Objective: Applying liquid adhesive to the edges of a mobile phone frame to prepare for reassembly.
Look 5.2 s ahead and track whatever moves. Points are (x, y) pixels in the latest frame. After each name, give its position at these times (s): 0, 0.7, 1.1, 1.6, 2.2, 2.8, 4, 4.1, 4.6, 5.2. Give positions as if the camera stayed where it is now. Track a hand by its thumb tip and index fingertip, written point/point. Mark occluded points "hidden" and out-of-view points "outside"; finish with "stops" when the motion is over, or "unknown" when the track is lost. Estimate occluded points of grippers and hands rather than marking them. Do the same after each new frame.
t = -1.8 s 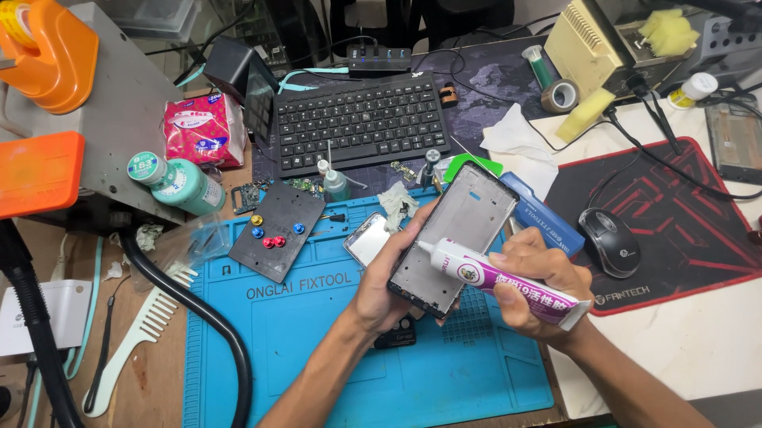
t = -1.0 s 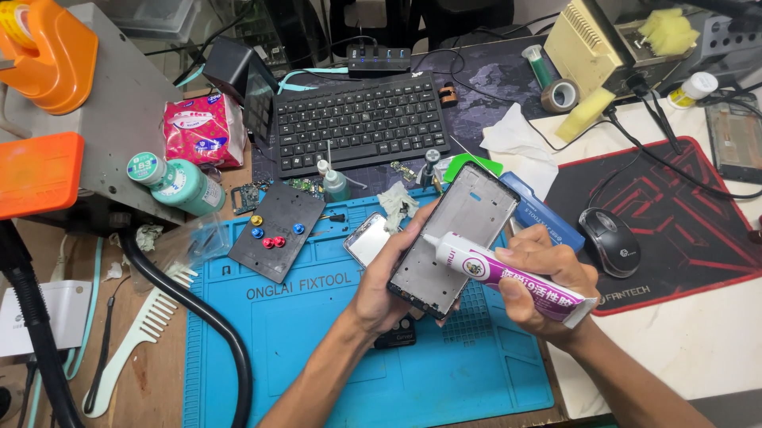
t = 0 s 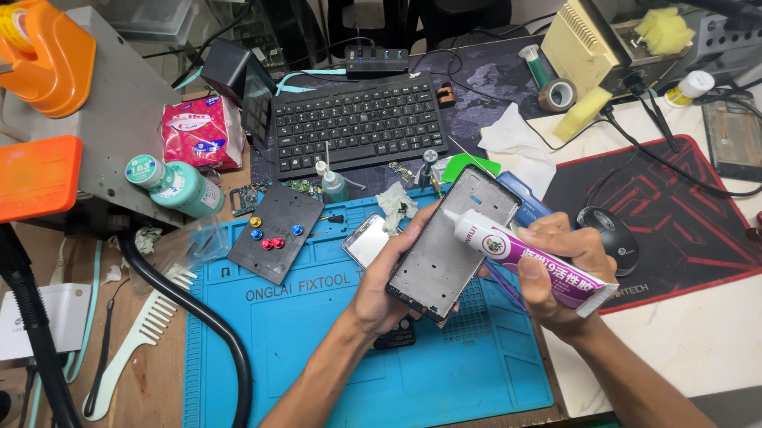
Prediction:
purple and white glue tube: (530, 259) (527, 262) (528, 263) (527, 264) (524, 268) (522, 270) (518, 274) stops
right hand: (524, 257)/(525, 241) (517, 260)/(518, 242) (516, 258)/(519, 242) (519, 260)/(521, 246) (510, 269)/(508, 250) (513, 269)/(511, 252) (508, 271)/(509, 254) (511, 270)/(512, 253) (506, 272)/(507, 256) (506, 273)/(507, 256)

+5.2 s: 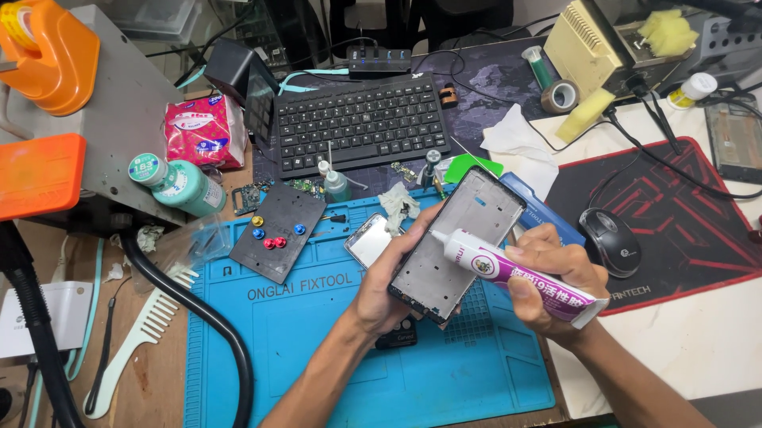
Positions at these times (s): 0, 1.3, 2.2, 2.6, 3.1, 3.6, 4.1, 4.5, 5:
purple and white glue tube: (519, 277) (516, 283) (515, 283) (525, 272) (526, 270) (527, 271) (529, 270) (533, 268) (527, 276)

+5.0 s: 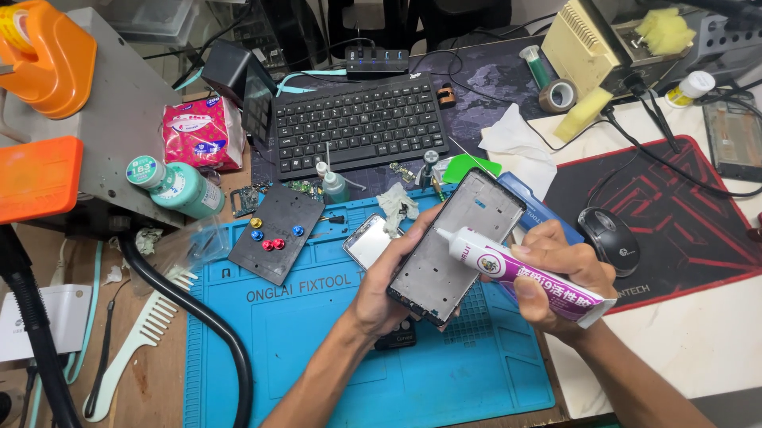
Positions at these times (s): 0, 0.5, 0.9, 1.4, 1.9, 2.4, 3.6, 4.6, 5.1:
black and silver phone frame: (456, 246) (455, 248) (425, 246) (323, 300) (312, 315) (328, 327) stops
purple and white glue tube: (525, 275) (571, 211) (532, 195) (423, 278) (413, 299) (396, 307) (329, 225) (348, 238) (362, 241)
crumpled white tissue wad: (396, 204) (396, 204) (396, 204) (396, 204) (396, 204) (396, 204) (438, 193) (405, 226) (411, 229)
left hand: (417, 232)/(458, 201) (413, 223)/(454, 208) (378, 214)/(415, 215) (286, 285)/(303, 279) (298, 304)/(297, 288) (358, 336)/(334, 282) (336, 232)/(333, 203) (351, 242)/(358, 211) (364, 248)/(369, 218)
right hand: (510, 276)/(516, 257) (587, 230)/(588, 193) (593, 214)/(537, 172) (425, 297)/(408, 251) (408, 298)/(394, 272) (395, 314)/(392, 286) (440, 186)/(440, 177) (399, 237)/(400, 205) (412, 225)/(410, 225)

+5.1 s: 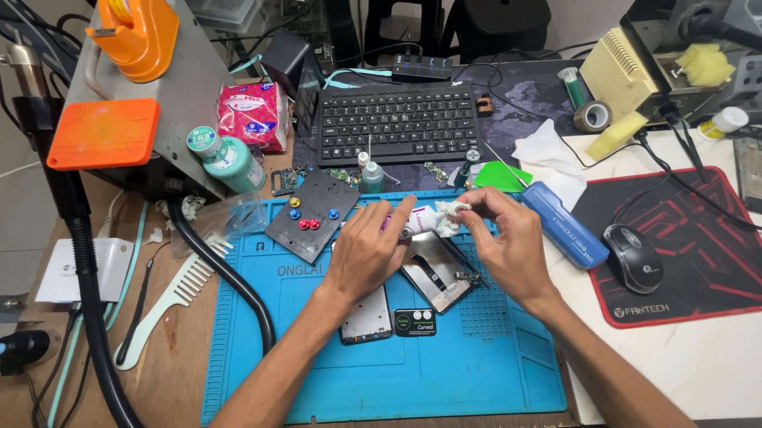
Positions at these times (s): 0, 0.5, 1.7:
crumpled white tissue wad: (449, 216) (459, 217) (434, 203)
left hand: (402, 230)/(412, 200) (416, 243)/(419, 210) (405, 223)/(404, 191)
right hand: (456, 209)/(453, 208) (469, 207)/(463, 213) (499, 164)/(461, 150)

